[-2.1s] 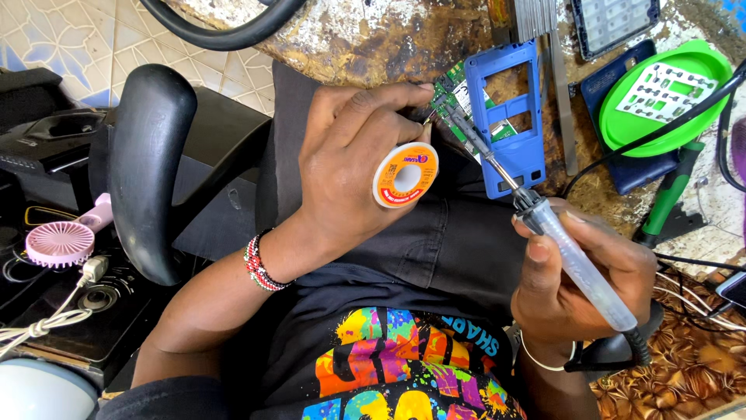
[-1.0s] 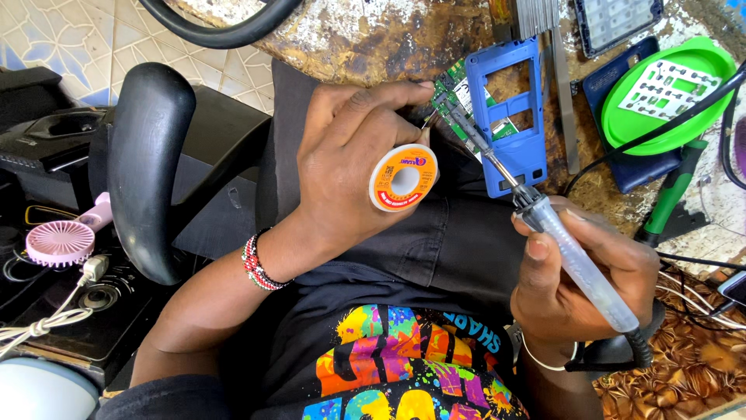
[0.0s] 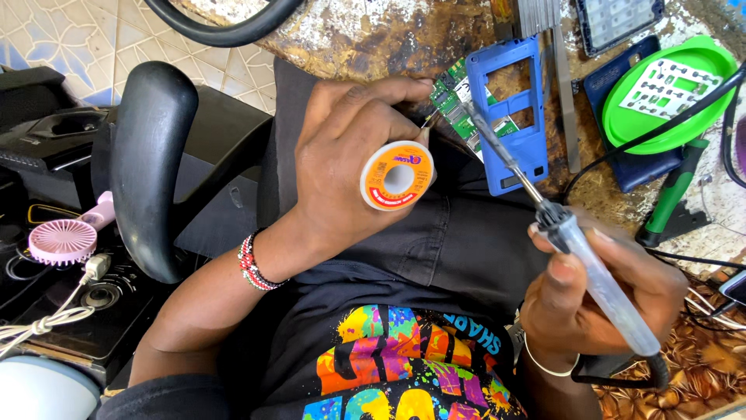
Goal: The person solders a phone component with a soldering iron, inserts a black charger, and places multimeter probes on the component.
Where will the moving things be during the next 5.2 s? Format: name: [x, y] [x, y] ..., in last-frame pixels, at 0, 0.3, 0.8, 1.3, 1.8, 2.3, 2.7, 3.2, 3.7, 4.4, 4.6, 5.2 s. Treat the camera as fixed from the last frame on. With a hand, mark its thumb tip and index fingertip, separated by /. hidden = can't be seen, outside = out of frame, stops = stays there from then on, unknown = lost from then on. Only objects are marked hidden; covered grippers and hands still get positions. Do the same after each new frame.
soldering iron with translucent handle: [565, 233] [592, 240] [568, 168] [591, 198] [581, 228] outside outside [685, 338] [666, 324] outside outside outside
orange solder wire spool: [396, 176] [360, 126] [358, 56] stops
green phone circuit board with blue housing: [492, 114] [493, 117] [500, 124] [502, 153] [499, 199] outside outside outside outside outside outside outside
left hand: [425, 140]/[414, 143] [397, 66]/[379, 74] [434, 118]/outside [473, 174]/[491, 178] [471, 177]/[453, 216] outside outside outside outside outside outside/[398, 418] [520, 414]/outside
right hand: [567, 259]/[603, 240] [558, 283]/[579, 272] [490, 186]/[510, 179] [500, 200]/[538, 192] [495, 236]/[528, 233] outside/[592, 364] outside [561, 419]/[614, 388] [551, 404]/[605, 374] outside outside outside

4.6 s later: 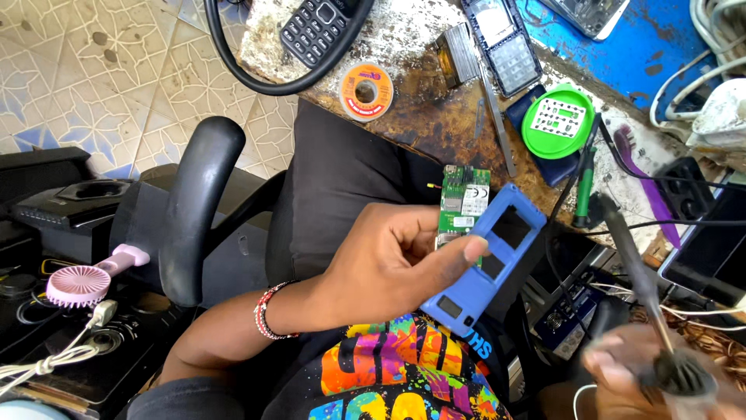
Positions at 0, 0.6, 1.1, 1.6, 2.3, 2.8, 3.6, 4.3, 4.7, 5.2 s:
soldering iron with translucent handle: [682, 376] [582, 353] [619, 363] [565, 345] [635, 387] [560, 330] [549, 315] stops
green phone circuit board with blue housing: [478, 245] [481, 233] [484, 234] [487, 232] [488, 230] [501, 216] stops
left hand: [477, 243]/[408, 266] [482, 250]/[424, 277] [487, 255]/[423, 280] [483, 253]/[435, 273] [485, 254]/[460, 258] [488, 290]/[497, 239] [485, 289]/[502, 235] stops
right hand: [666, 399]/[613, 375] [603, 402]/[610, 345] [604, 377]/[581, 344] [560, 357]/[605, 341] [671, 399]/[590, 366] [560, 354]/[604, 341] [548, 341]/[586, 321] stops

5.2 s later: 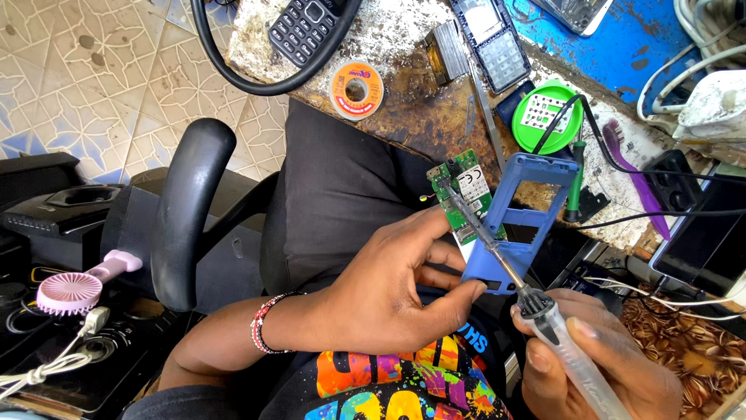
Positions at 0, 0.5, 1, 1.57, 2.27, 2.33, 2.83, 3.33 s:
soldering iron with translucent handle: [542, 315] [543, 318] [544, 318] [545, 319] [545, 320] [546, 320] [574, 362] [644, 379]
green phone circuit board with blue housing: [497, 216] [498, 216] [498, 217] [498, 217] [499, 220] [499, 220] [497, 218] [506, 250]
left hand: [480, 287]/[497, 239] [480, 288]/[499, 236] [479, 287]/[498, 232] [481, 289]/[494, 244] [481, 290]/[495, 243] [479, 290]/[496, 238] [480, 293]/[500, 223] [475, 322]/[515, 253]
right hand: [545, 343]/[577, 321] [546, 345]/[576, 319] [551, 346]/[587, 324] [556, 347]/[589, 328] [553, 346]/[593, 328] [554, 350]/[593, 329] [597, 377]/[552, 357] [652, 382]/[685, 388]

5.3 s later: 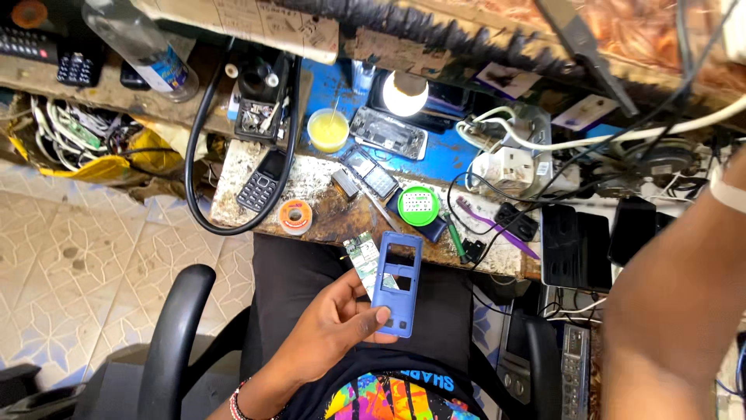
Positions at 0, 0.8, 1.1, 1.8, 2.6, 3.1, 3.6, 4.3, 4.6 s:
green phone circuit board with blue housing: [388, 278] [379, 272] [373, 274] [383, 275] [399, 361] [400, 362] [386, 330] [373, 267] [348, 274]
left hand: [386, 310]/[395, 276] [372, 326]/[376, 283] [362, 321]/[361, 294] [365, 321]/[367, 288] [381, 362]/[377, 376] [381, 363]/[377, 375] [374, 334]/[372, 338] [325, 245]/[359, 245] [348, 267]/[341, 255]

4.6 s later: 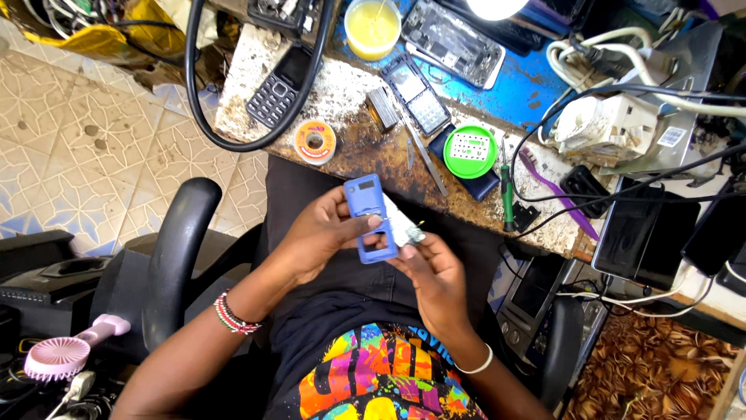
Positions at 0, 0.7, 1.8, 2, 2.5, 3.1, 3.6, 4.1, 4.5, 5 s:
green phone circuit board with blue housing: [379, 219] [382, 168] [388, 167] [388, 167] [388, 167] [381, 162] [370, 161] stops
black charger cable: hidden hidden [607, 305] [601, 298] [595, 296] [424, 229] [432, 219] [422, 215] [405, 209] [405, 208]
left hand: [381, 217]/[375, 198] [376, 182]/[353, 145] [376, 205]/[353, 177] [368, 215]/[347, 181] [430, 287]/[428, 275] [407, 192]/[411, 210] [381, 203]/[383, 212] [391, 198]/[395, 211] [389, 192]/[395, 209] [390, 192]/[396, 210]
right hand: [410, 248]/[406, 237] [422, 212]/[410, 205] [620, 293]/[634, 293] [611, 277]/[622, 281] [605, 289]/[617, 291] [427, 242]/[421, 223] [417, 214]/[411, 202] [431, 213]/[405, 208] [414, 215]/[406, 215] [416, 214]/[405, 216]

